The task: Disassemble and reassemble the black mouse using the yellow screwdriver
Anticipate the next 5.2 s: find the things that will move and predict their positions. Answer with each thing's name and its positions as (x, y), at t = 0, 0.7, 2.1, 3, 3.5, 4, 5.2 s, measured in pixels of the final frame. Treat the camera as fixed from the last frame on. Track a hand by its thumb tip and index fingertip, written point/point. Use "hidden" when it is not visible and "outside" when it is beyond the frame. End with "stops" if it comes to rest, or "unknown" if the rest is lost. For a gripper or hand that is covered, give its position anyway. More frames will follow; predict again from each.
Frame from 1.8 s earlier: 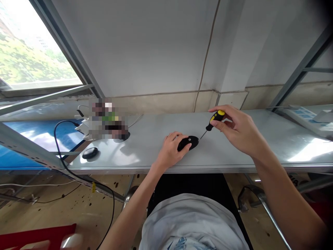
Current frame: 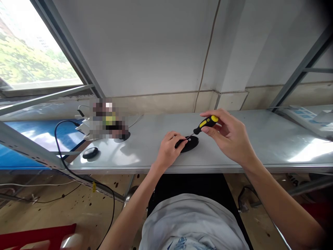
yellow and black screwdriver: (205, 124) (202, 129) (204, 128) (203, 132) stops
left hand: (186, 141)/(186, 140) (185, 142)/(186, 141) (182, 151)/(183, 138) stops
right hand: (203, 127)/(200, 117) (201, 134)/(193, 123) (202, 131)/(196, 121) (202, 135)/(198, 133) (201, 135)/(197, 130) (206, 132)/(196, 129) (203, 133)/(195, 126)

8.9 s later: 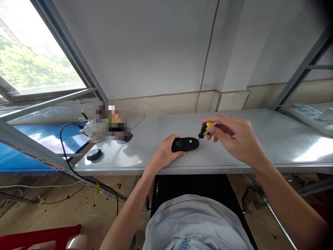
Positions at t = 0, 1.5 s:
yellow and black screwdriver: (205, 129) (207, 145)
right hand: (208, 128)/(202, 126) (200, 150)/(199, 139)

